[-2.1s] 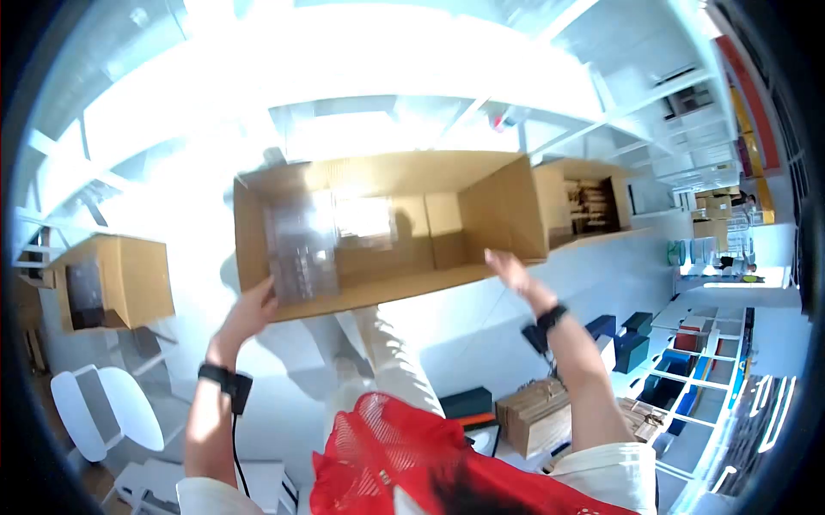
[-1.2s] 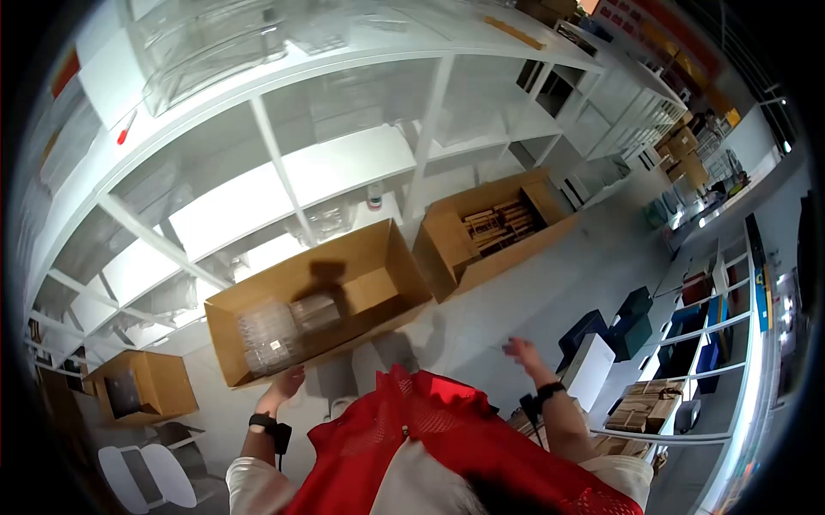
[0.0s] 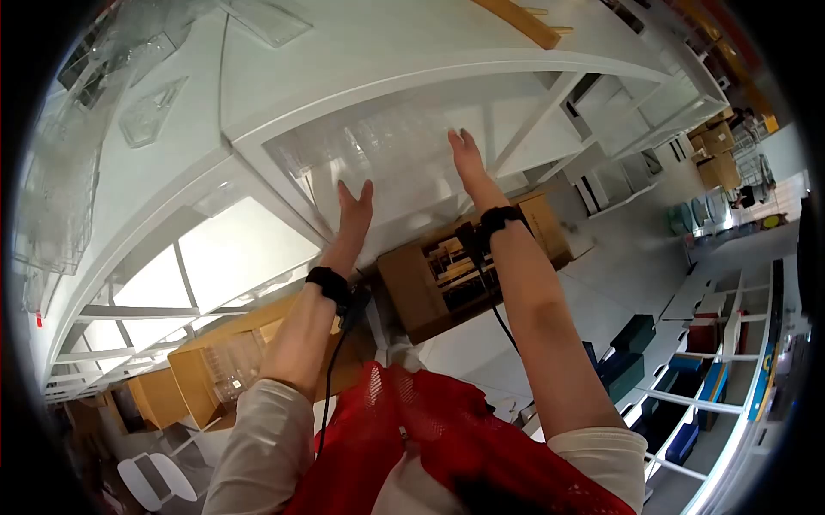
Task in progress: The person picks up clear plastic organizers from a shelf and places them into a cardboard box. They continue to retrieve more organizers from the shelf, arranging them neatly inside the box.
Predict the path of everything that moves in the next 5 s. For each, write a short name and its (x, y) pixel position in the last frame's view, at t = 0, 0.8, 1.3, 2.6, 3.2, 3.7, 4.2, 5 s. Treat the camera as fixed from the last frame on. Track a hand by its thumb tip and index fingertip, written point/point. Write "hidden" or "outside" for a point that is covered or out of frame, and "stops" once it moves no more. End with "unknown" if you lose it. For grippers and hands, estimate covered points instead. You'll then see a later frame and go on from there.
clear plastic compartment organizer: (402, 165) (429, 312) (268, 388) (286, 370) stops
left hand: (374, 184)/(343, 181) (388, 349)/(365, 322) (228, 403)/(234, 402) (274, 383)/(267, 379) (275, 382)/(269, 379) (281, 383)/(277, 380) (279, 371)/(274, 366) (211, 382)/(211, 373)
right hand: (453, 134)/(464, 133) (506, 315)/(508, 306) (306, 381)/(317, 381) (302, 374)/(303, 370) (303, 375)/(307, 373) (295, 363)/(301, 360) (282, 348)/(285, 334) (191, 358)/(183, 346)

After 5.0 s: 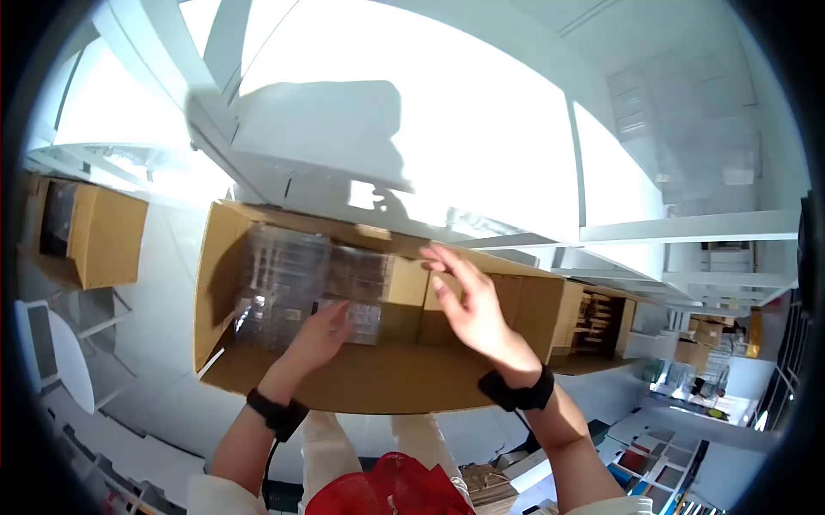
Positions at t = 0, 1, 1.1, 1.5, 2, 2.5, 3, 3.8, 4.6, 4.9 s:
clear plastic drawer organizer: hidden hidden hidden hidden hidden (511, 65) (502, 338) (391, 284) (361, 275) (361, 276)
left hand: (347, 326)/(345, 304) (208, 334)/(208, 304) (191, 326)/(193, 295) (188, 319)/(195, 291) (180, 342)/(186, 316) (220, 342)/(230, 312) (463, 484)/(418, 369) (349, 318)/(341, 315) (346, 319)/(341, 315) (358, 318)/(356, 312)

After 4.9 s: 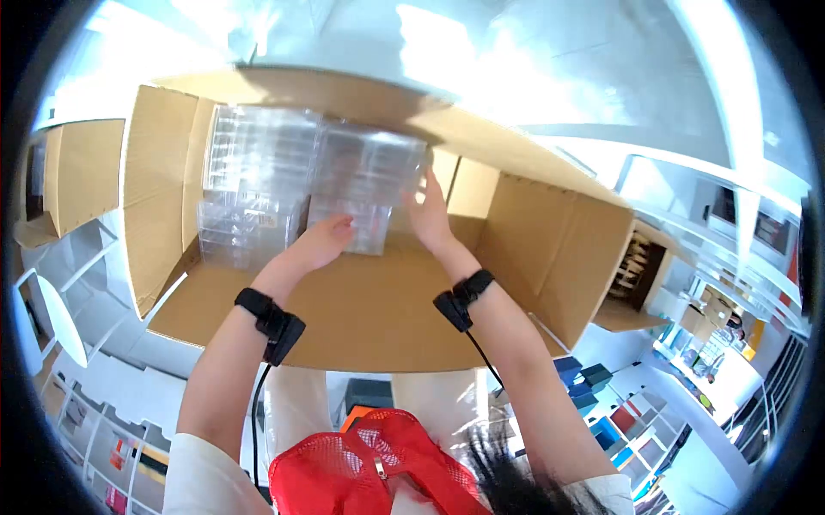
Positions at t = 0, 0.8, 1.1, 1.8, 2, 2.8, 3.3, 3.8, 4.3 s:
clear plastic compartment organizer: hidden hidden hidden hidden hidden hidden hidden (780, 222) (784, 281)
left hand: (350, 228)/(349, 218) (576, 460)/(592, 386) (777, 337)/(779, 315) (736, 273)/(744, 219) (732, 258)/(748, 204) (738, 265)/(757, 201) (733, 259)/(751, 197) (728, 260)/(746, 189) (732, 263)/(740, 201)
right hand: (408, 193)/(432, 166) (554, 441)/(553, 435) (561, 436)/(558, 431) (774, 196)/(767, 197) (778, 189)/(770, 190) (785, 202)/(792, 197) (781, 241)/(788, 236) (783, 213)/(781, 210) (779, 277)/(769, 284)

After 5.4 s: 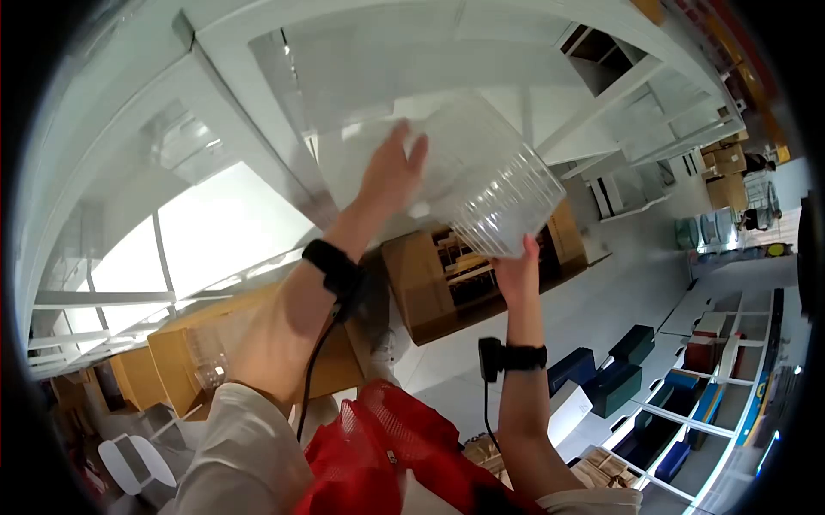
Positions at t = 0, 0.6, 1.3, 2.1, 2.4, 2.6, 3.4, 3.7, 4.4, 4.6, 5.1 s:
clear plastic compartment organizer: (483, 178) (383, 389) (238, 372) (267, 364) (258, 365) stops
left hand: (429, 144)/(409, 125) (338, 399)/(310, 382) (217, 378)/(212, 379) (246, 367)/(239, 366) (224, 375)/(223, 369) (226, 382)/(224, 368) (202, 386)/(201, 376) (185, 444)/(184, 439) (214, 496)/(214, 491) (182, 495)/(181, 488) (148, 505)/(146, 499)
right hand: (529, 235)/(514, 217) (428, 423)/(436, 386) (243, 374)/(249, 358) (281, 368)/(283, 359) (265, 357)/(268, 339) (262, 359)/(265, 342) (305, 361)/(310, 339) (445, 439)/(453, 429) (356, 417)/(363, 408) (188, 410)/(192, 388) (111, 434)/(113, 420)

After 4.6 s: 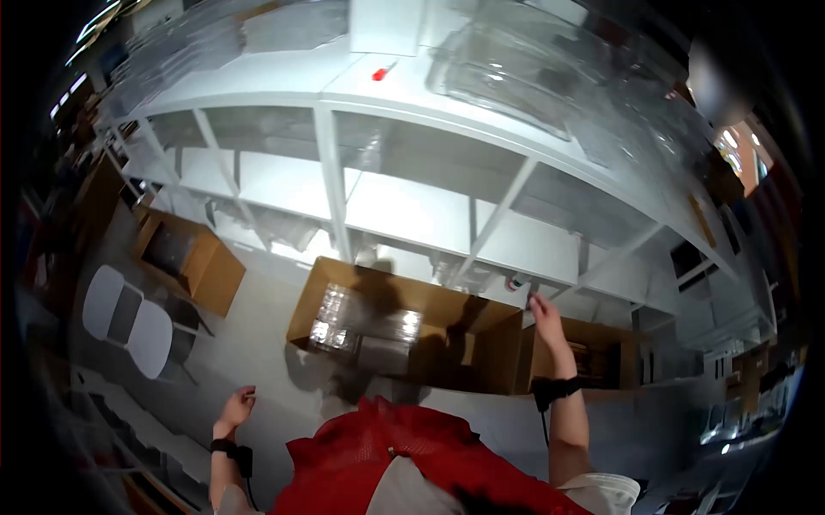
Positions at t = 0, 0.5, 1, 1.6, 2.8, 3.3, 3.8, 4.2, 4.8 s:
clear plastic drawer organizer: hidden hidden hidden hidden (228, 164) (223, 344) (277, 495) (320, 491) (428, 373)
left hand: (252, 398)/(253, 391) (159, 366)/(161, 359) (135, 315)/(138, 310) (134, 275)/(137, 272) (138, 223)/(143, 222) (181, 233)/(188, 234) (213, 302)/(222, 304) (239, 292)/(249, 293) (309, 292)/(316, 290)
right hand: (530, 304)/(530, 297) (296, 272)/(305, 268) (255, 196)/(273, 184) (321, 95)/(328, 104) (226, 194)/(242, 203) (202, 396)/(219, 386) outside/(263, 503) outside/(305, 497) (445, 408)/(426, 409)

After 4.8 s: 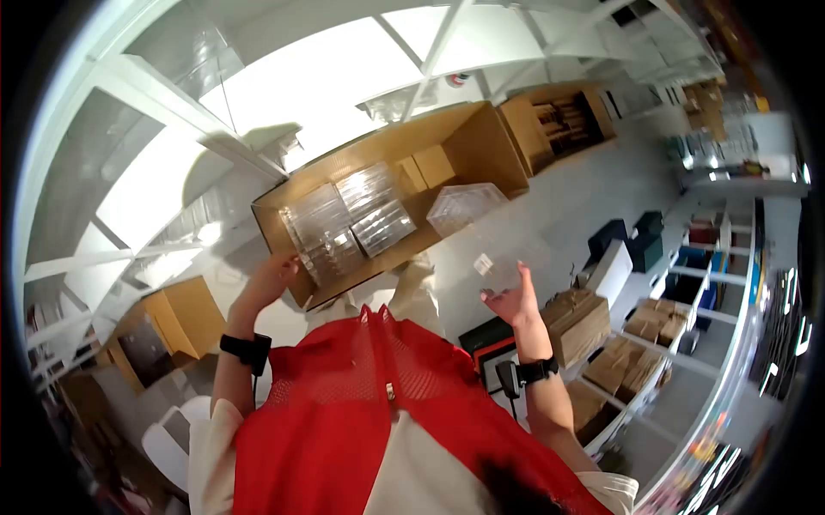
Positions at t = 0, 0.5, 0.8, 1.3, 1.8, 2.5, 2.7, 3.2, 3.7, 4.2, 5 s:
clear plastic drawer organizer: (477, 238) (394, 180) (375, 183) (368, 190) (368, 190) (368, 190) (368, 189) (368, 189) (368, 189) (368, 189) hidden
left hand: (294, 269)/(297, 257) (386, 245)/(380, 237) (386, 230)/(373, 217) (392, 243)/(385, 235) (390, 240)/(384, 235) (385, 245)/(381, 239) (383, 242)/(380, 236) (309, 256)/(304, 250) (285, 390)/(283, 377) (250, 493)/(246, 482) (109, 428)/(106, 415)
right hand: (520, 264)/(495, 271) (423, 180)/(427, 182) (408, 183)/(411, 175) (398, 192)/(398, 184) (394, 201)/(399, 207) (387, 185)/(395, 174) (395, 187)/(401, 174) (496, 190)/(493, 187) (526, 254)/(519, 256) (408, 304)/(403, 298) (93, 292)/(97, 285)

